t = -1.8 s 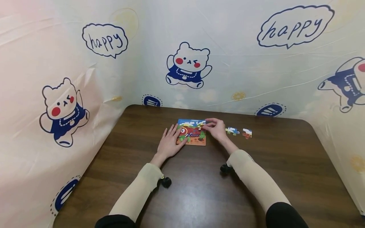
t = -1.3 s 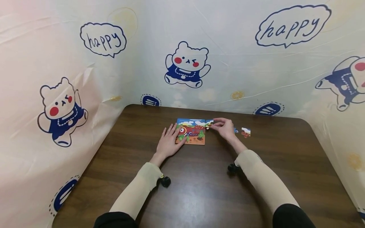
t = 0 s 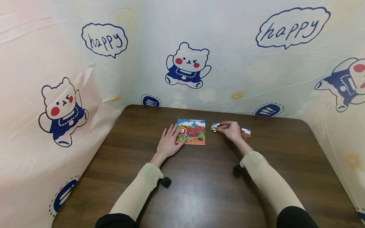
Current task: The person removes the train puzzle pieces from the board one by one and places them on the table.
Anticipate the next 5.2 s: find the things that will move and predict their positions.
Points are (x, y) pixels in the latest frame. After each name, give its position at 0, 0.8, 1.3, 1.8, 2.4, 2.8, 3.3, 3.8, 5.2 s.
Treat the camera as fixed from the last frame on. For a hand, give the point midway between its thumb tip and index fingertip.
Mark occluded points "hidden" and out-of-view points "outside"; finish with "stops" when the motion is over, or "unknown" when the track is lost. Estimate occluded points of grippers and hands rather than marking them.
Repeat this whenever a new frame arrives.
red and green puzzle piece: (201, 132) (201, 132) (201, 132) (201, 132) (201, 132) (200, 132) (201, 131) (201, 132) (219, 137)
right hand: (214, 126) (214, 128) (205, 129) (196, 132) (194, 131) (193, 133) (195, 132) (195, 132) (216, 136)

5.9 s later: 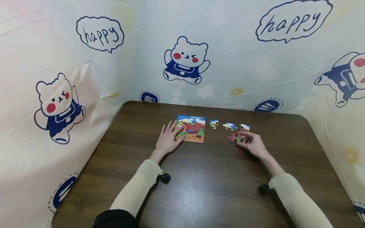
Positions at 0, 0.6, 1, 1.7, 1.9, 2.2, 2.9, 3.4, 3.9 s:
red and green puzzle piece: (234, 138) (243, 139) stops
right hand: (233, 138) (242, 139) (242, 140) (241, 140) (242, 140) (241, 137) (219, 126) (199, 123) (190, 126)

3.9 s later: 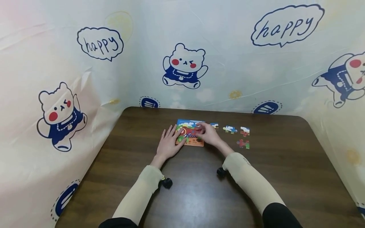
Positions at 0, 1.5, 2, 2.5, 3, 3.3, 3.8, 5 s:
red train body puzzle piece: (190, 132) (190, 132) (190, 132) (190, 132) (190, 131) (189, 132) (190, 132) (217, 134)
right hand: (190, 129) (187, 131) (187, 131) (189, 128) (187, 129) (186, 130) (186, 130) (215, 134)

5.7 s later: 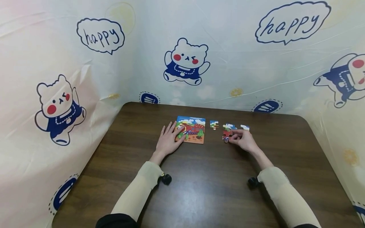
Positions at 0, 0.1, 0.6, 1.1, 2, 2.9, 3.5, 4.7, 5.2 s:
right hand: (224, 135) (225, 136) (228, 137) (228, 138) (229, 135) (194, 127) (184, 129) (182, 129) (180, 128)

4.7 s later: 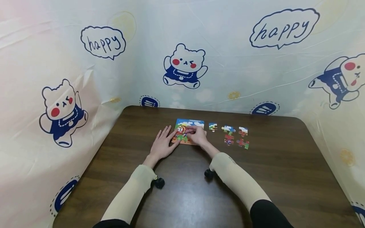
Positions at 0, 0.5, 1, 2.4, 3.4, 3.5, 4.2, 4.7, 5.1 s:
train face puzzle piece: (181, 130) (182, 130) (182, 130) (212, 134) (214, 136) (214, 136) (215, 137) stops
right hand: (181, 131) (179, 130) (179, 130) (209, 135) (212, 136) (212, 137) (211, 136) (196, 136) (188, 137)

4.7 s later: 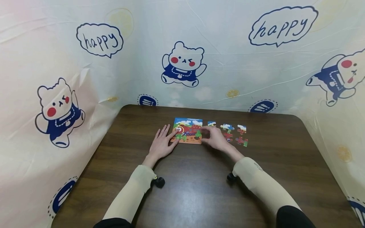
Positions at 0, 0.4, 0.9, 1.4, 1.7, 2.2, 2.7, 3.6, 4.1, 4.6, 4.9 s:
orange cactus corner puzzle piece: (197, 139) (197, 139) (196, 138) (196, 140) (195, 140) (197, 140) (197, 140) (198, 140) (199, 139) (201, 138) (205, 138)
right hand: (195, 135) (187, 136) (185, 136) (184, 137) (186, 138) (189, 139) (189, 138) (188, 137) (189, 137) (192, 136) (200, 137)

